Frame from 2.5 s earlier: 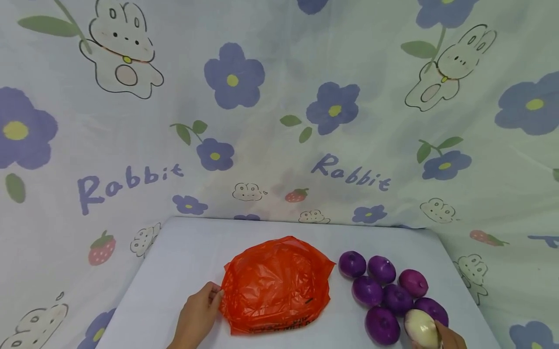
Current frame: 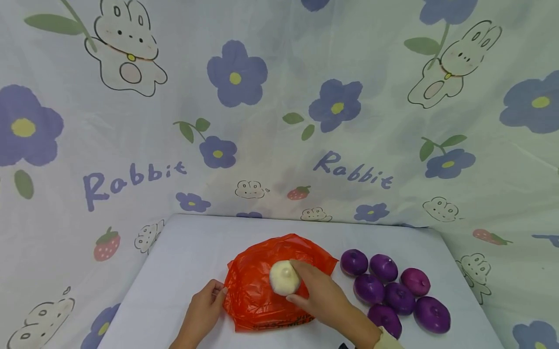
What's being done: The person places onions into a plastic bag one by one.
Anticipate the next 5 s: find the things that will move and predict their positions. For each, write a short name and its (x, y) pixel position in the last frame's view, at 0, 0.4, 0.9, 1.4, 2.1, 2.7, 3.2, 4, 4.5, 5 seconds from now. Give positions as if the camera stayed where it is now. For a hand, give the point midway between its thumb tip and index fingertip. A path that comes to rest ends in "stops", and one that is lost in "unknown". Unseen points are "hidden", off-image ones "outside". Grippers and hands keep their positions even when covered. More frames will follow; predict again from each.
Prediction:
white onion: (284, 277) (267, 276) (261, 271) (259, 266) (258, 262) stops
right hand: (279, 282) (263, 280) (255, 275) (253, 271) (252, 269) (253, 270) (252, 273) (261, 275) (276, 285) (306, 293)

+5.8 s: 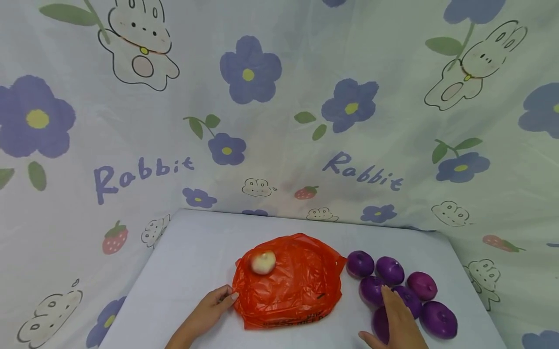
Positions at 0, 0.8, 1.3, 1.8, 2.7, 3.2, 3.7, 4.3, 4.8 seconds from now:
left hand: (226, 300) (226, 300) (226, 301) (225, 301) (225, 297) (224, 297) (225, 294) (227, 289) (227, 287)
right hand: (361, 315) (382, 328) unknown

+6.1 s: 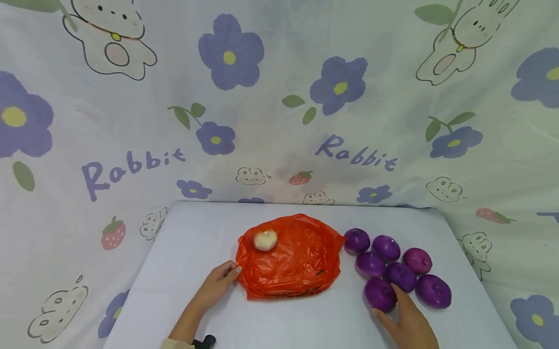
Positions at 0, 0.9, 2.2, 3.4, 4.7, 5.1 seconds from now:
purple onion: (380, 294) (363, 273) (315, 242) (291, 234) stops
right hand: (376, 300) (357, 278) (309, 246) (283, 236) stops

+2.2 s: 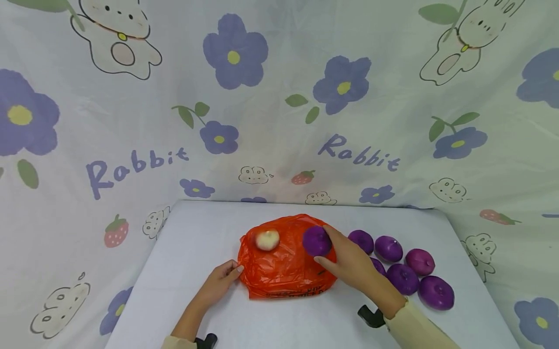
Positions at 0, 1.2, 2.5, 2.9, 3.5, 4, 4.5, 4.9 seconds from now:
purple onion: (317, 241) (292, 234) stops
right hand: (311, 245) (285, 235) (282, 235) (284, 235) (303, 238) (339, 232) (353, 236) (355, 241)

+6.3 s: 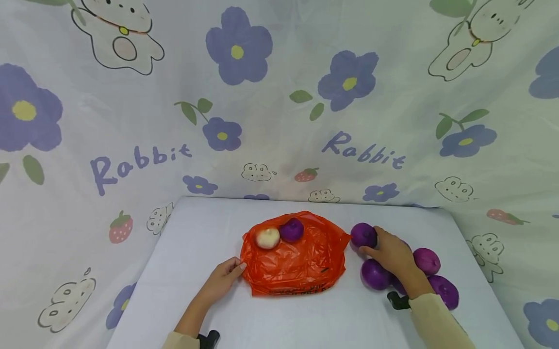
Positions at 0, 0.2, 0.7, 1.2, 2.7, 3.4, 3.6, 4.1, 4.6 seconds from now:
purple onion: (363, 237) (365, 232) (366, 229) (355, 226) (316, 238) stops
right hand: (360, 241) (362, 237) (363, 234) (353, 231) (312, 241) (309, 242) stops

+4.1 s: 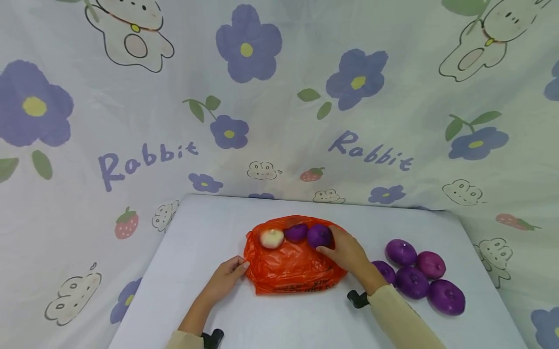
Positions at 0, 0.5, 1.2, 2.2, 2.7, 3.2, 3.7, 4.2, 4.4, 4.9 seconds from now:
right hand: (314, 240) (312, 237) (312, 235) (319, 234) (358, 252) (367, 268) (374, 276) (374, 280) (374, 280) (375, 273)

